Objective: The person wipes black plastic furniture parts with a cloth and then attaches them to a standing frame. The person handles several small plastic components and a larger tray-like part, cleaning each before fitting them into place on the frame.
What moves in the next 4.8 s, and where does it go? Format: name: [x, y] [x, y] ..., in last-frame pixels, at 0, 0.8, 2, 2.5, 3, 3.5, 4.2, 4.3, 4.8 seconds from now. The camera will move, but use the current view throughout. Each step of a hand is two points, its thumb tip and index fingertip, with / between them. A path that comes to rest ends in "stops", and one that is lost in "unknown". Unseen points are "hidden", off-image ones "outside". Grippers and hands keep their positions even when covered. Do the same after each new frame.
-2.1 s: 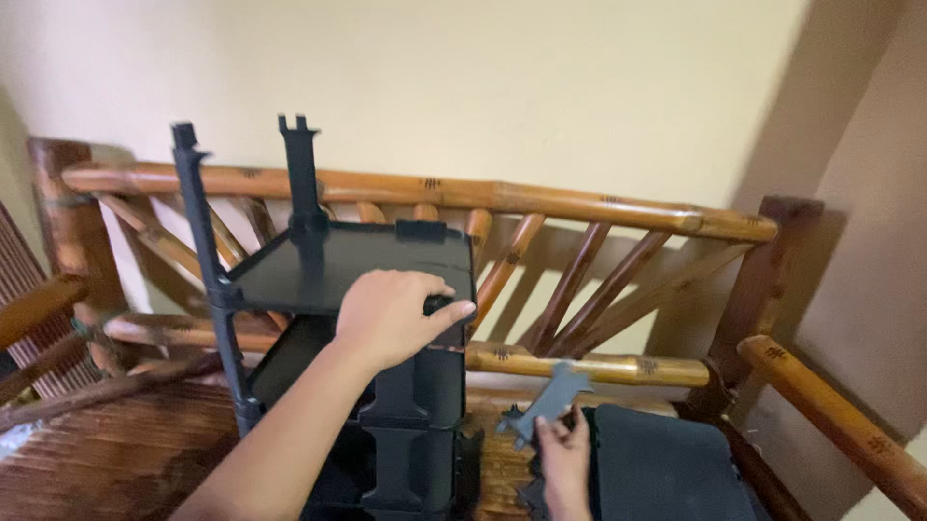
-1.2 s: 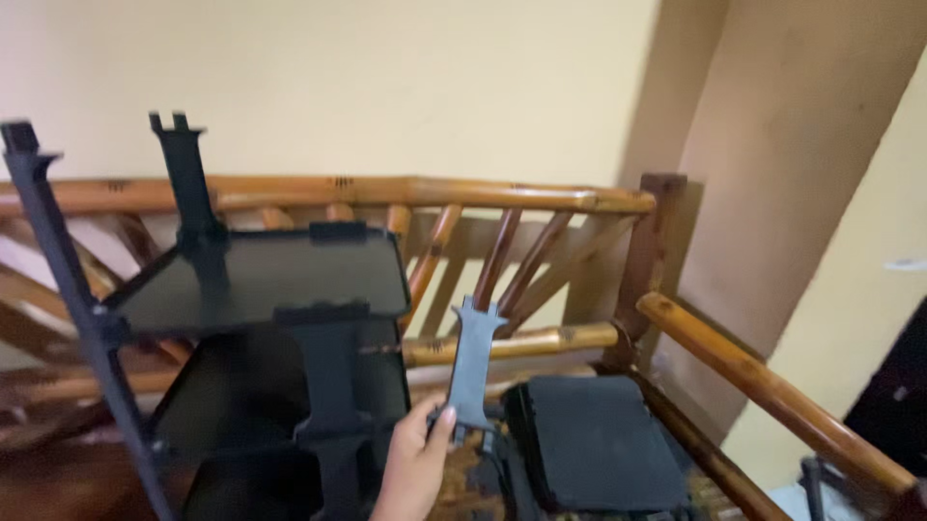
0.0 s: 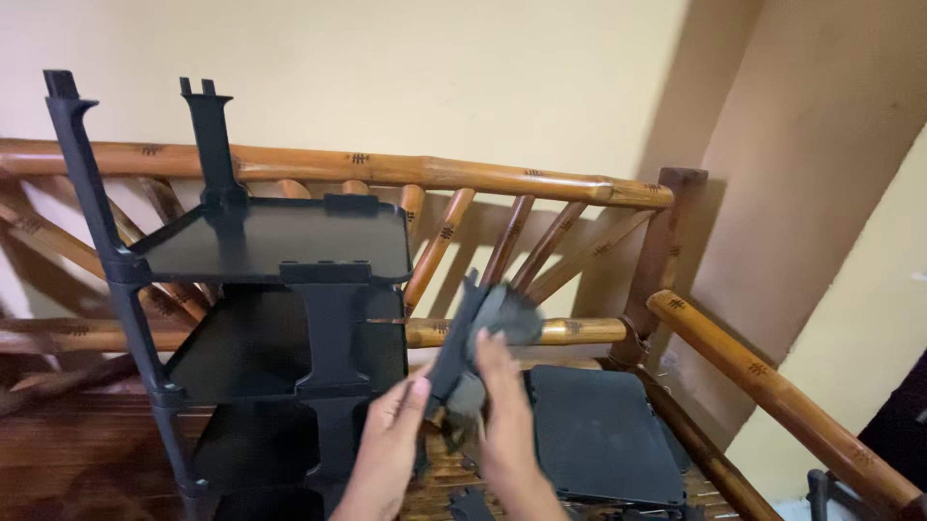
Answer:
black plastic support post: [453, 349] [435, 379] [467, 369] [463, 360] [458, 356] [475, 348] [449, 352] [452, 358] [455, 367]
gray and olive cloth: [495, 340] [488, 347] [526, 381] [517, 396] [531, 358] [521, 390] [474, 352] [480, 370] [488, 359]
left hand: [424, 379]/[444, 361] [394, 376]/[437, 387] [430, 356]/[439, 372] [423, 348]/[433, 354] [413, 354]/[429, 354] [447, 380]/[439, 368] [448, 378]/[441, 365] [446, 380]/[440, 367] [442, 407]/[447, 359]
right hand: [488, 398]/[486, 331] [437, 383]/[458, 321] [537, 349]/[526, 340] [518, 358]/[516, 350] [554, 347]/[553, 329] [537, 339]/[523, 351] [473, 387]/[489, 349] [475, 386]/[486, 362] [489, 359]/[498, 331]

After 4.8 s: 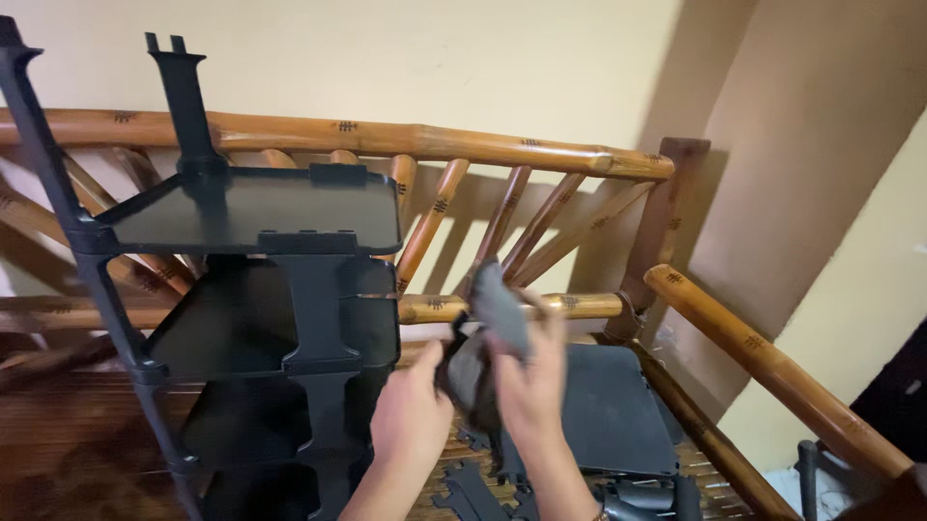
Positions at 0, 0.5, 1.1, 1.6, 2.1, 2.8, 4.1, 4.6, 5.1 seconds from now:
black plastic support post: [452, 344] [446, 351] [460, 367] [467, 358] [447, 344] [441, 362] [460, 359] [453, 360] [446, 371]
gray and olive cloth: [487, 336] [470, 347] [478, 352] [500, 339] [467, 373] [501, 339] [481, 376] [498, 380] [474, 400]
left hand: [438, 385]/[443, 336] [438, 372]/[437, 341] [446, 381]/[454, 354] [452, 388]/[453, 376] [442, 360]/[417, 316] [435, 354]/[451, 336] [452, 380]/[463, 357] [437, 361]/[455, 335] [439, 371]/[457, 351]
right hand: [487, 336]/[497, 308] [470, 364]/[468, 337] [497, 344]/[487, 315] [545, 303]/[532, 297] [481, 334]/[476, 323] [511, 328]/[506, 300] [494, 355]/[488, 321] [540, 326]/[541, 308] [497, 343]/[489, 319]

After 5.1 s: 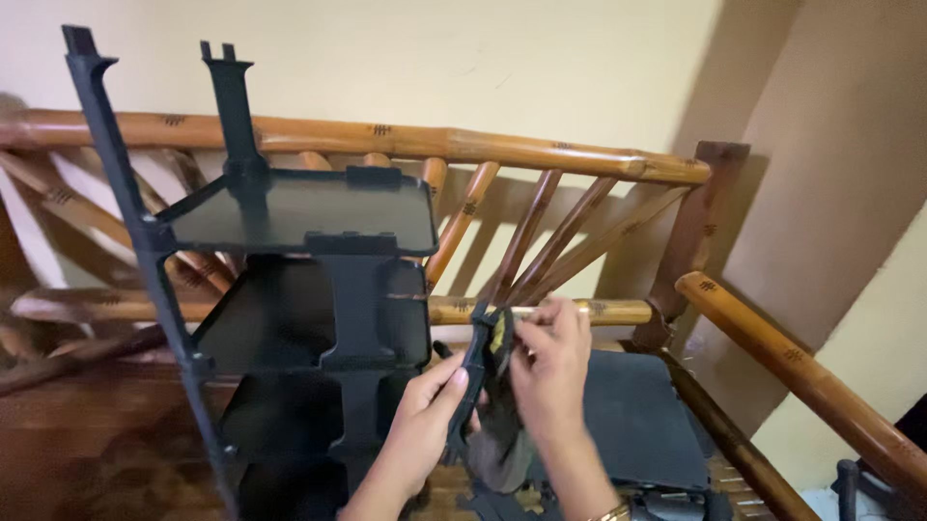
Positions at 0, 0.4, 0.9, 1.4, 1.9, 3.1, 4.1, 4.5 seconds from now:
black plastic support post: [469, 373] [463, 387] [450, 369] [455, 367] [467, 360] [466, 362] [460, 377] [430, 345]
gray and olive cloth: [498, 402] [490, 363] [495, 400] [475, 382] [500, 384] [476, 421] [484, 418] [437, 374]
left hand: [463, 374]/[480, 353] [455, 377]/[472, 355] [434, 364]/[455, 346] [449, 368]/[461, 346] [459, 365]/[470, 337] [458, 360]/[479, 348] [451, 366]/[475, 366] [412, 350]/[439, 336]
right hand: [520, 346]/[512, 323] [501, 344]/[510, 326] [525, 338]/[523, 312] [477, 360]/[482, 336] [525, 337]/[524, 326] [489, 348]/[491, 323] [480, 350]/[476, 331] [439, 404]/[433, 381]

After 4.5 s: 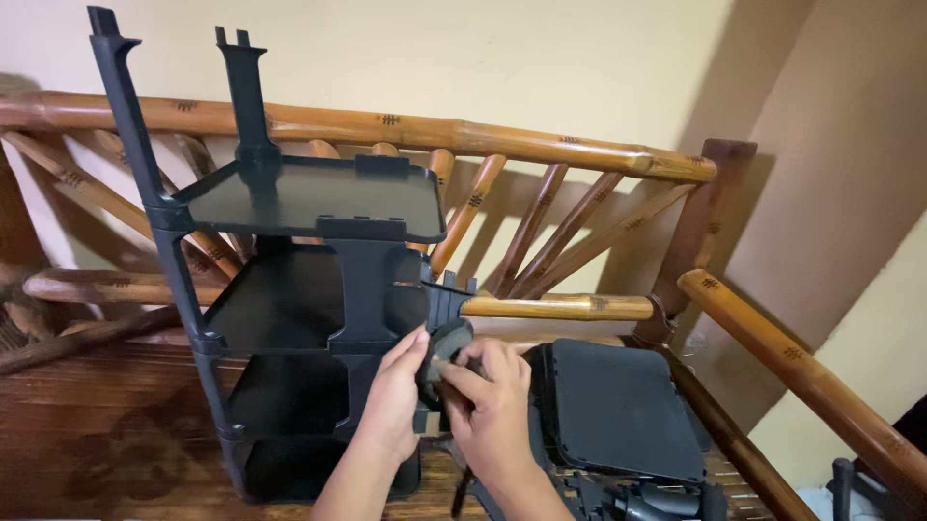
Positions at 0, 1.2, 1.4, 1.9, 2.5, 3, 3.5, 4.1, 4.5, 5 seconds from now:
black plastic support post: [439, 330] [448, 332] [460, 346] [424, 328] [453, 337] [445, 328] [455, 324] [478, 389] [477, 393] [473, 381]
gray and olive cloth: [446, 359] [462, 380] [482, 387] [436, 378] [470, 389] [519, 434] [458, 452] [501, 361] [513, 343] [494, 426]
left hand: [421, 334]/[448, 322] [428, 328]/[452, 318] [446, 336]/[470, 326] [406, 322]/[425, 303] [437, 329]/[456, 309] [428, 322]/[446, 306] [444, 341]/[468, 318] [483, 380]/[496, 385] [474, 378]/[497, 377] [470, 377]/[477, 347]
right hand: [447, 389]/[442, 366] [479, 381]/[471, 360] [494, 355]/[492, 336] [429, 419]/[427, 393] [483, 410]/[473, 385] [521, 367]/[516, 355] [472, 372]/[465, 369] [507, 360]/[506, 324] [540, 335]/[539, 312] [497, 344]/[500, 328]

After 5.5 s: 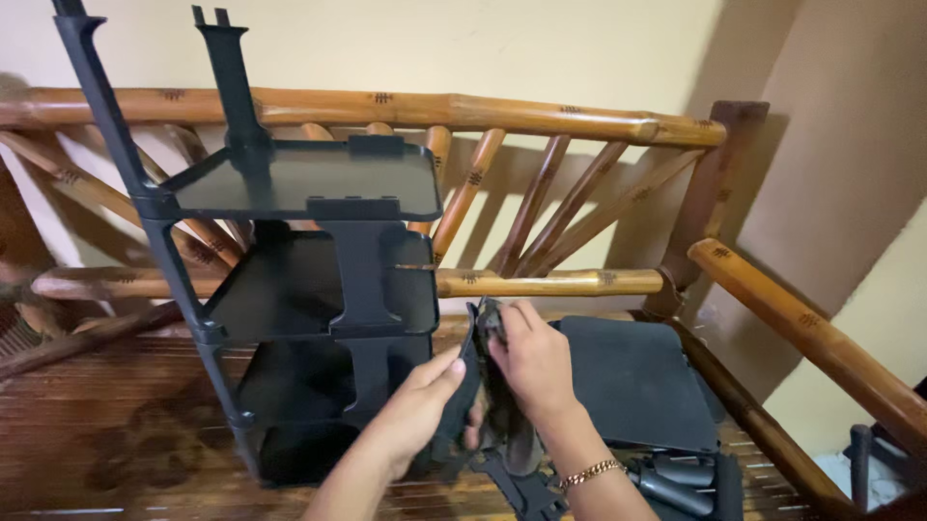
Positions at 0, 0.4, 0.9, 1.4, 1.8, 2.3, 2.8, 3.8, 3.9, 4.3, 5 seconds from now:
black plastic support post: [462, 384] [453, 379] [472, 384] [494, 377] [487, 396] [479, 385] [459, 376] [426, 364] [435, 367] [490, 371] [507, 330]
gray and olive cloth: [500, 398] [493, 390] [502, 398] [527, 394] [524, 410] [502, 393] [493, 387] [529, 386] [557, 360] [517, 346] [517, 431]
left hand: [462, 365]/[488, 356] [445, 356]/[472, 349] [470, 366]/[497, 357] [485, 371]/[500, 355] [487, 383]/[511, 377] [475, 383]/[489, 359] [454, 361]/[485, 354] [411, 343]/[448, 346] [423, 340]/[453, 344] [488, 369]/[500, 342] [481, 370]/[480, 311]
right hand: [490, 339]/[498, 314] [497, 339]/[495, 315] [500, 337]/[509, 316] [531, 358]/[535, 326] [519, 357]/[533, 348] [508, 359]/[514, 335] [508, 357]/[497, 312] [563, 329]/[556, 303] [573, 309]/[566, 298] [521, 331]/[525, 328] [529, 422]/[534, 419]

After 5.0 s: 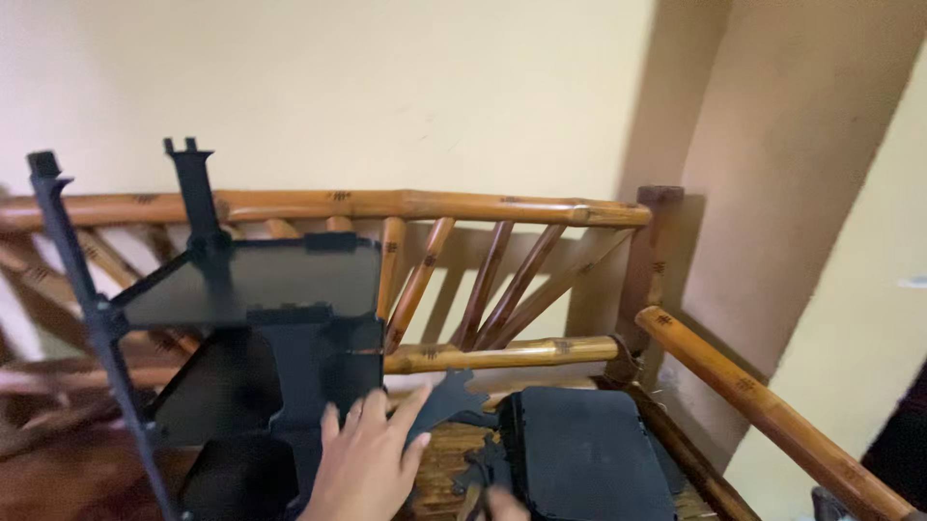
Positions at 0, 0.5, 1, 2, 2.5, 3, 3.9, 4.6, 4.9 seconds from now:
black plastic support post: [439, 405] [467, 398] [399, 338] [304, 232] [300, 253] [252, 270] [372, 203] [384, 210] [409, 229]
black plastic tiered rack: [253, 384] [253, 384] [253, 384] [246, 391] [254, 394] [220, 421] [269, 403] [269, 415] [259, 415]
left hand: [415, 446]/[417, 388] [439, 413]/[455, 364] [353, 375]/[374, 299] [297, 350]/[264, 320] [299, 355]/[259, 340] [289, 388]/[231, 302] [117, 345]/[4, 280] [255, 375]/[271, 316] [175, 382]/[240, 313]
right hand: [483, 495]/[491, 491] [486, 518]/[499, 493] [425, 355]/[439, 287] [287, 208]/[279, 223] [280, 244]/[274, 259] [260, 265]/[255, 260] [372, 317]/[406, 294] [353, 394]/[338, 312] [326, 361]/[332, 294]

